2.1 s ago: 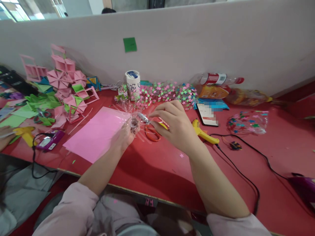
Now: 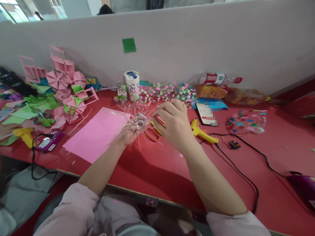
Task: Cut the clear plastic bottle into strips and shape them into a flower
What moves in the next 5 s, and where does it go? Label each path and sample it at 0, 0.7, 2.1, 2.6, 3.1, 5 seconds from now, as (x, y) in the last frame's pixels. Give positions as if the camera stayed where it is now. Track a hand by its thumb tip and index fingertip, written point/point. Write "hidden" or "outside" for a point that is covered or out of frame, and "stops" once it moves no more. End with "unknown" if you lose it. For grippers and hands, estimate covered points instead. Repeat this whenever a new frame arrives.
clear plastic bottle top cut into strips: (140, 123) (143, 121) (135, 116) (138, 121) stops
left hand: (140, 128)/(141, 118) (145, 126)/(146, 123) unknown
right hand: (154, 115)/(151, 120) (156, 115)/(155, 121) (137, 133)/(141, 141) (147, 121)/(147, 127) (149, 121)/(148, 126) (150, 119)/(149, 125)

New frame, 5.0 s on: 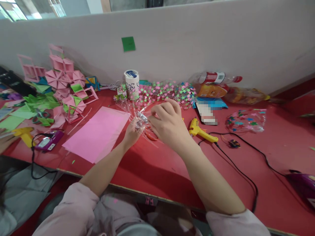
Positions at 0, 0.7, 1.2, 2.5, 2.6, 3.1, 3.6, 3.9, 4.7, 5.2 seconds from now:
clear plastic bottle top cut into strips: (139, 121) (140, 121) (138, 121) (139, 123) (141, 122) (144, 124) (147, 130) (146, 132) (150, 139) (150, 139)
right hand: (150, 118)/(149, 124) (149, 120)/(148, 126) (149, 123)/(150, 128) (162, 114)/(156, 117) (163, 115)/(157, 117) (169, 123)/(169, 116) (154, 137)/(154, 128) (176, 132)/(173, 128) (164, 140)/(161, 137) (164, 137)/(162, 136)

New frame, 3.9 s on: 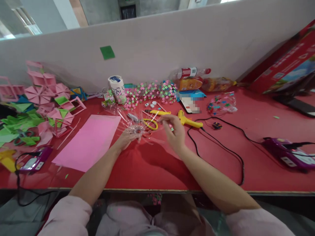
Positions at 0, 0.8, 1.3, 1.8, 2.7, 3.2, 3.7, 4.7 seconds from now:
clear plastic bottle top cut into strips: (137, 129) (141, 135) (141, 134) (138, 132) (136, 132) (138, 133) stops
left hand: (142, 135)/(142, 130) (142, 142)/(145, 136) (141, 141)/(145, 135) (141, 137)/(141, 132) (142, 137)/(138, 134) (145, 139)/(139, 135) stops
right hand: (163, 122)/(160, 119) (153, 131)/(150, 128) (153, 129)/(151, 128) (153, 128)/(154, 130) (150, 137)/(146, 138) (158, 130)/(154, 129) (156, 127)/(153, 127) (152, 132)/(151, 129)

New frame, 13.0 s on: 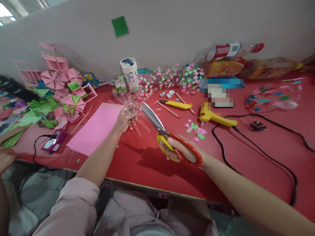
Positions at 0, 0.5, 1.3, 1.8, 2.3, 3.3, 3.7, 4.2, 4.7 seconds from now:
clear plastic bottle top cut into strips: (131, 109) (131, 111) (132, 114) (131, 115) (130, 113) (129, 121) (128, 123) (128, 124) (128, 126)
red and yellow handled scissors: (168, 136) (164, 141) (164, 140) (163, 140) (163, 142) (162, 144) stops
right hand: (166, 136)/(166, 149) (163, 143)/(165, 155) (160, 140)/(165, 155) (157, 142)/(167, 153) (159, 145)/(164, 156) (157, 146)/(166, 158) (158, 149)/(167, 160) (158, 150)/(167, 160) (155, 153)/(168, 158)

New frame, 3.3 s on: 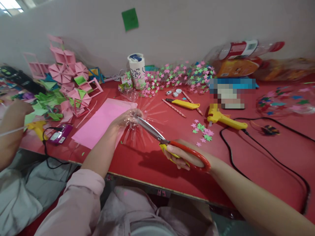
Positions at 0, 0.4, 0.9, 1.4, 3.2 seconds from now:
clear plastic bottle top cut into strips: (134, 118) (133, 120) (133, 122) (133, 123) (133, 102)
red and yellow handled scissors: (168, 144) (169, 145) (169, 146) (168, 146) (173, 132)
left hand: (138, 121)/(140, 118) (138, 124)/(139, 122) (138, 125)/(139, 123) (137, 126)/(139, 124) (134, 103)/(127, 98)
right hand: (164, 145)/(171, 157) (165, 148)/(173, 160) (165, 149)/(173, 159) (160, 152)/(173, 157) (162, 135)/(180, 139)

